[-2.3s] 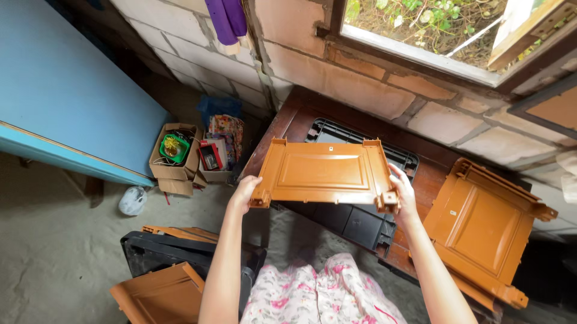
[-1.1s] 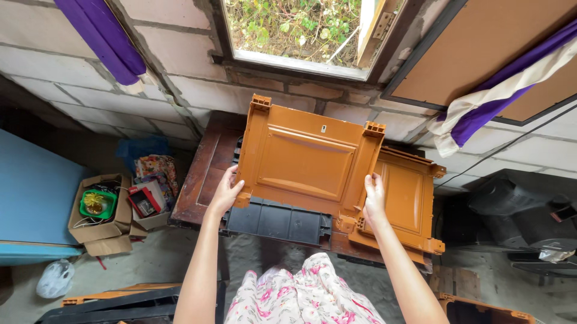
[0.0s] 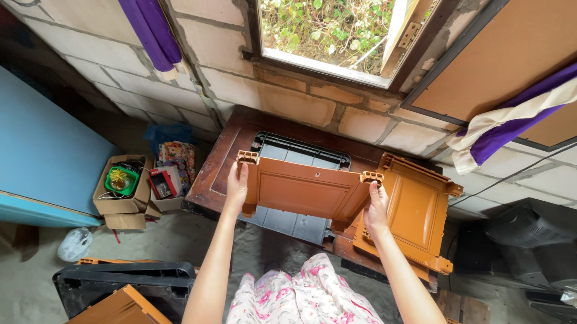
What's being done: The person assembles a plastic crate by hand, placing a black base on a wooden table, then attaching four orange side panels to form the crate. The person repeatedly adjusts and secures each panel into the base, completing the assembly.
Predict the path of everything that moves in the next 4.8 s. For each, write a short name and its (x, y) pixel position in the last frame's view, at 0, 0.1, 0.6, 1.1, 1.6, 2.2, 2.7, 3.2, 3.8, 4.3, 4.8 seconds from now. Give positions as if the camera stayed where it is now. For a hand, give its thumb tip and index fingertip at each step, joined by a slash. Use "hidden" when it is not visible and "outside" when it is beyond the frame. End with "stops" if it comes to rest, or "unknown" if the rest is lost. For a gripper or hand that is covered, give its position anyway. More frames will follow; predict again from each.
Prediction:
orange plastic side panel: (303, 192) (301, 192) (295, 190) (312, 207) (366, 195) (379, 182) (376, 176) (359, 170) (358, 172) (361, 171) (357, 168)
left hand: (245, 165)/(250, 163) (242, 165)/(249, 163) (241, 146)/(249, 148) (274, 147)/(275, 142) (287, 180)/(286, 171) (305, 223)/(302, 213) (292, 245)/(300, 226) (279, 243)/(292, 225) (272, 240)/(283, 228) stops
right hand: (375, 184)/(368, 184) (373, 185)/(368, 184) (352, 194)/(359, 186) (363, 218)/(372, 222) (402, 216)/(409, 230) (409, 207)/(412, 218) (394, 205)/(398, 213) (360, 203)/(374, 200) (356, 209)/(365, 205) (356, 206)/(363, 203) (351, 206)/(359, 202)

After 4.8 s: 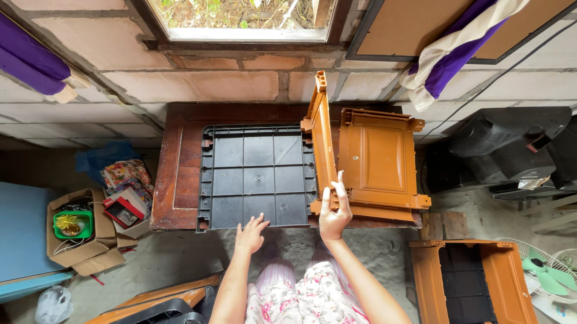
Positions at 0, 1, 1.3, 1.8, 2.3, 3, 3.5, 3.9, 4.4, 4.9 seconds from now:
left hand: (260, 238)/(267, 221) (275, 232)/(282, 212) (275, 234)/(282, 212) (277, 236)/(283, 213) (279, 237)/(282, 211) (282, 226)/(280, 210) (282, 230)/(282, 213) stops
right hand: (328, 189)/(335, 183) (331, 198)/(340, 180) (332, 199)/(342, 181) (332, 197)/(340, 181) (333, 195)/(341, 180) (326, 195)/(333, 179) (337, 199)/(342, 183) (332, 197)/(336, 180) (342, 199)/(346, 183) (341, 209)/(347, 191)

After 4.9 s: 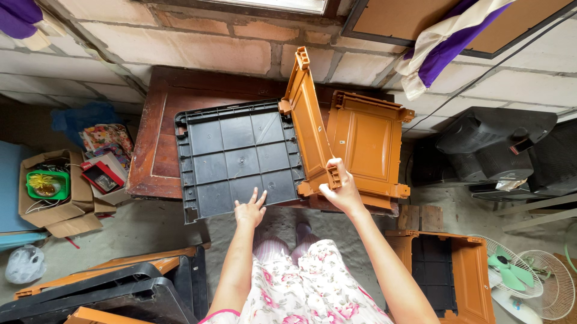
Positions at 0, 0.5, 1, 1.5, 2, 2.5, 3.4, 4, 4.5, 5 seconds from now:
orange plastic side panel: (309, 126) (310, 129) (312, 131) (305, 131) (300, 118) (301, 115) (294, 119) (297, 121) stops
left hand: (264, 208)/(265, 190) (264, 209)/(265, 191) (264, 208)/(265, 191) (264, 208)/(266, 192) (263, 200)/(262, 183) (262, 202)/(266, 185) (263, 206)/(267, 187) (260, 207)/(268, 189) (262, 209)/(263, 201) (263, 170)/(264, 166)
right hand: (322, 184)/(330, 167) (320, 185)/(329, 169) (322, 186)/(330, 170) (320, 190)/(326, 173) (320, 174)/(324, 155) (327, 170)/(330, 152) (317, 174)/(319, 156) (319, 176)/(322, 157) (314, 178)/(322, 149) (319, 182)/(324, 156)

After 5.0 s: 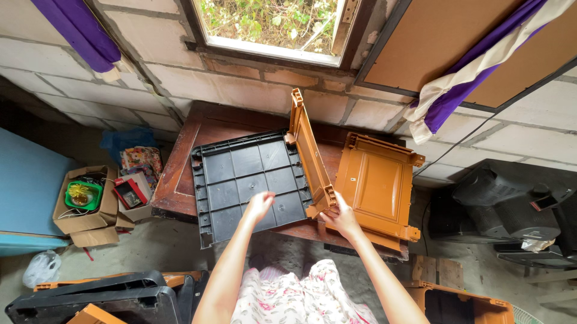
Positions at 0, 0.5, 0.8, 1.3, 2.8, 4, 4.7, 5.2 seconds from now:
orange plastic side panel: (308, 156) (308, 156) (307, 157) (308, 158) (288, 193) (268, 200) (261, 212) (254, 220)
black plastic crate base: (252, 185) (251, 189) (252, 190) (250, 180) (242, 177) (234, 165) (238, 171) (247, 180)
left hand: (272, 196)/(274, 193) (321, 155)/(312, 147) (320, 158)/(315, 157) (319, 171)/(308, 155) (264, 216)/(261, 212) (233, 210)/(230, 210) (223, 218)/(223, 215) (214, 218)/(202, 189)
right hand: (321, 212)/(329, 188) (322, 215)/(323, 209) (320, 219)/(320, 212) (315, 233)/(310, 216) (321, 147)/(324, 140) (329, 163)/(331, 164) (325, 188)/(327, 187) (314, 204)/(322, 201)

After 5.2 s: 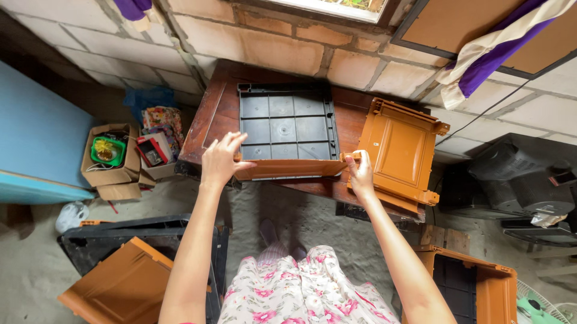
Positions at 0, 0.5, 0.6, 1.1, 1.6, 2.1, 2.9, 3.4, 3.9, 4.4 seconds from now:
orange plastic side panel: (290, 168) (285, 163) (283, 161) (286, 157) (290, 155) (286, 151) (283, 147) (285, 152) stops
black plastic crate base: (284, 130) (278, 126) (275, 124) (272, 117) (286, 115) (286, 113) (288, 107) (289, 112) stops
left hand: (253, 164)/(243, 135) (243, 154)/(234, 139) (243, 153)/(234, 151) (243, 148)/(226, 152) (249, 135)/(234, 135) (246, 134)/(230, 136) (243, 133)/(227, 135) (242, 140)/(228, 141) stops
right hand: (347, 156)/(353, 156) (346, 141)/(347, 148) (347, 139)/(347, 146) (346, 140)/(345, 146) (352, 151)/(351, 157) (351, 142)/(348, 149) (347, 138)/(346, 146) (334, 150)/(339, 152) (341, 141)/(343, 147) (343, 145)/(344, 151)

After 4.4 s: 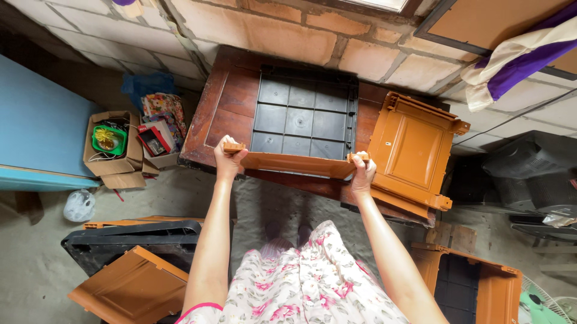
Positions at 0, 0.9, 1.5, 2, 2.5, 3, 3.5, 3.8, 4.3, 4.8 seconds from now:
orange plastic side panel: (295, 165) (295, 162) (288, 161) (287, 163) (288, 161) (287, 157) (277, 146) (284, 129) (304, 85) (310, 72)
black plastic crate base: (300, 121) (301, 121) (300, 120) (302, 123) (304, 119) (308, 116) (313, 144) (312, 184) (289, 159) (297, 147)
left hand: (247, 148)/(233, 149) (288, 159)/(275, 140) (313, 164)/(309, 155) (313, 164)/(307, 155) (307, 160)/(308, 144) (304, 152)/(302, 136) (287, 133)/(290, 101) (299, 106)/(297, 65) (315, 185)/(313, 149) (318, 162)/(325, 138)
right hand: (357, 155)/(358, 161) (341, 175)/(346, 173) (339, 175)/(341, 170) (339, 177)/(342, 172) (345, 187)/(343, 180) (347, 180)/(346, 179) (339, 199)/(341, 197) (346, 203)/(349, 204) (366, 182)/(366, 186) (389, 162)/(383, 162)

